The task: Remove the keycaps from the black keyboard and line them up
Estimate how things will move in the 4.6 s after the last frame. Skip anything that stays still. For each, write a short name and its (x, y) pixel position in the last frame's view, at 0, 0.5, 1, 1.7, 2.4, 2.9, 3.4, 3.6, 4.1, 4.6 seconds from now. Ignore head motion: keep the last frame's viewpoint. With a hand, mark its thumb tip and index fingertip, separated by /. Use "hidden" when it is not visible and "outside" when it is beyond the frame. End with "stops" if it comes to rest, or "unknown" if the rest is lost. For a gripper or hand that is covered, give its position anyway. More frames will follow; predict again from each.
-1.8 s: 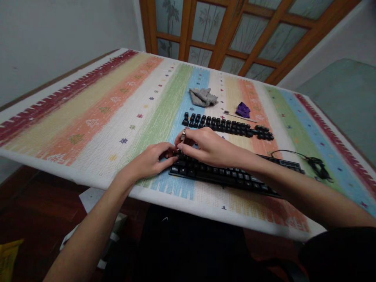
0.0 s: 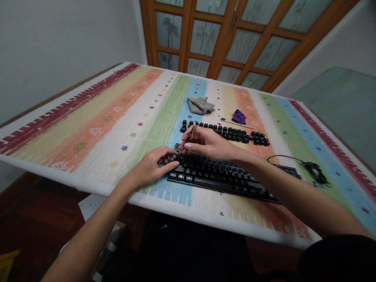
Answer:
keycap puller: (190, 137) (205, 137) (233, 136) (232, 141) (203, 147) (195, 147) (195, 147) (198, 148) (196, 149) (191, 148)
wide black keycap: (178, 157) (184, 155) (185, 133) stops
left hand: (178, 163)/(178, 158) (184, 159)/(187, 158) (182, 138)/(181, 137) (180, 137)/(182, 138) (183, 137)/(178, 138) (177, 131)/(174, 137) (181, 148)/(180, 150) (186, 165)/(186, 162) (185, 165)/(181, 165) (178, 160)/(180, 160)
right hand: (184, 147)/(185, 142) (200, 148)/(200, 142) (226, 145)/(225, 140) (224, 151)/(220, 147) (194, 160)/(194, 156) (188, 159)/(189, 156) (188, 159)/(189, 155) (190, 159)/(191, 156) (190, 160)/(191, 158) (186, 159)/(188, 157)

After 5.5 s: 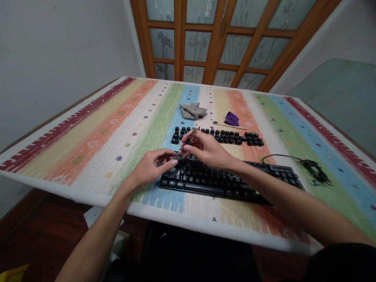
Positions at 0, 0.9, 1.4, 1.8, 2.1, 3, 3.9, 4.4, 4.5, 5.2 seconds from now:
keycap puller: (190, 141) (213, 141) (219, 138) (220, 138) (220, 139) (220, 139) (202, 154) (196, 156) stops
black keycap: (179, 157) (194, 151) (188, 147) (185, 143) (187, 143) (185, 143) (181, 140) (181, 140) (180, 140) (177, 137)
left hand: (176, 162)/(177, 157) (192, 157)/(191, 148) (189, 148)/(183, 146) (190, 149)/(185, 144) (190, 146)/(189, 144) (188, 151)/(188, 147) (182, 144)/(183, 142) (182, 143)/(184, 142) (182, 143)/(184, 141) (181, 138)/(182, 139)
right hand: (183, 147)/(184, 144) (209, 148)/(207, 141) (215, 144)/(217, 136) (214, 145)/(216, 139) (213, 148)/(213, 143) (212, 147)/(214, 143) (194, 164)/(193, 162) (188, 167)/(188, 164) (187, 167)/(187, 164) (185, 166)/(186, 164)

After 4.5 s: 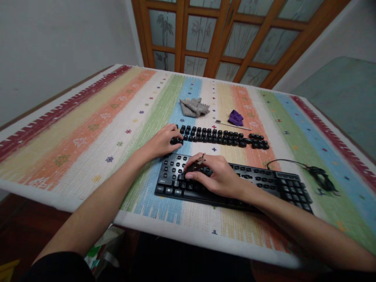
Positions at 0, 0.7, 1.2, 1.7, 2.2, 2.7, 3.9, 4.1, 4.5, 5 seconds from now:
keycap puller: (197, 164) (196, 163) (190, 167) (186, 155) (189, 150) (203, 145) (217, 142) (215, 142) (213, 145) (220, 144)
black keycap: hidden hidden hidden (180, 176) (181, 174) (184, 159) (198, 148) (197, 148) (195, 152) (187, 142)
left hand: (181, 144)/(183, 142) (181, 139)/(181, 140) (181, 143)/(181, 144) (178, 159)/(176, 159) (177, 159)/(177, 158) (183, 156)/(181, 155) (194, 153)/(195, 148) (193, 153)/(194, 149) (191, 156)/(191, 154) (185, 144)/(185, 142)
right hand: (186, 176)/(187, 171) (185, 173)/(186, 171) (181, 177)/(181, 175) (180, 168)/(181, 165) (181, 161)/(184, 161) (197, 150)/(199, 145) (210, 147)/(209, 143) (209, 148)/(208, 145) (206, 150)/(205, 147) (212, 148)/(213, 145)

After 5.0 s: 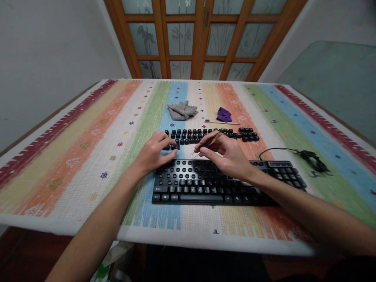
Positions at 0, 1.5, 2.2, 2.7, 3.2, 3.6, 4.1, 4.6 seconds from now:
keycap puller: (207, 144) (196, 167) (193, 169) (190, 168) (189, 156) (196, 149) (204, 146) (208, 145)
black keycap: hidden hidden hidden (181, 182) (182, 181) (184, 169) (187, 159) (186, 152)
left hand: (176, 149)/(176, 147) (178, 147)/(178, 146) (177, 147)/(178, 144) (178, 152)/(178, 154) (178, 163)/(178, 163) (180, 169)/(181, 164) (186, 167)/(184, 153) (187, 156)/(188, 152)
right hand: (199, 149)/(201, 147) (188, 179)/(187, 176) (184, 181)/(184, 178) (183, 180)/(183, 178) (183, 166)/(184, 164) (189, 155)/(192, 151) (197, 154)/(200, 148) (201, 149)/(201, 148)

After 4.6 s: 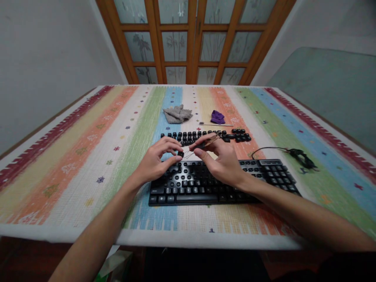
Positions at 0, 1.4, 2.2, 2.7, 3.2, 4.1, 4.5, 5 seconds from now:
keycap puller: (201, 146) (206, 150) (197, 168) (198, 172) (198, 175) (190, 156) (197, 149) (205, 147)
black keycap: hidden hidden hidden (184, 184) (184, 184) (184, 179) (186, 167) (187, 158)
left hand: (181, 157)/(183, 153) (178, 151)/(178, 148) (175, 151)/(175, 150) (174, 149)/(176, 146) (180, 164)/(178, 166) (178, 164)/(179, 165) (186, 173)/(185, 167) (186, 161)/(184, 158)
right hand: (194, 150)/(195, 149) (196, 158)/(195, 157) (191, 180)/(190, 178) (190, 181)/(189, 179) (190, 183)/(188, 182) (185, 163)/(186, 160) (191, 157)/(192, 153) (198, 157)/(198, 153)

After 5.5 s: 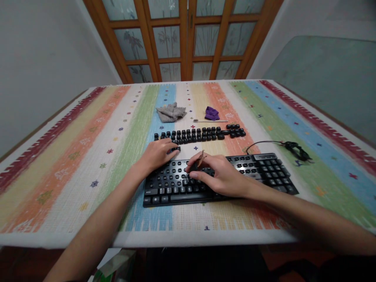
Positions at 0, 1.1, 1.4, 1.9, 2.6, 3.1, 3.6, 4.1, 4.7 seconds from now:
keycap puller: (198, 161) (197, 171) (194, 174) (195, 171) (188, 158) (196, 150) (202, 153) (211, 155) (225, 146)
black keycap: hidden hidden (182, 183) (182, 183) (182, 183) (185, 171) (191, 170) (199, 170) (203, 159)
left hand: (177, 151)/(176, 149) (175, 150)/(174, 148) (173, 151)/(172, 148) (178, 164)/(175, 166) (177, 167)/(176, 168) (185, 174)/(185, 168) (191, 173)/(187, 169) (194, 175)/(193, 173) (198, 162)/(197, 163)
right hand: (191, 174)/(188, 171) (190, 180)/(188, 179) (187, 181)/(186, 181) (188, 180)/(186, 179) (183, 169)/(184, 166) (188, 158)/(191, 153) (194, 163)/(194, 157) (204, 166)/(202, 164) (217, 150)/(217, 148)

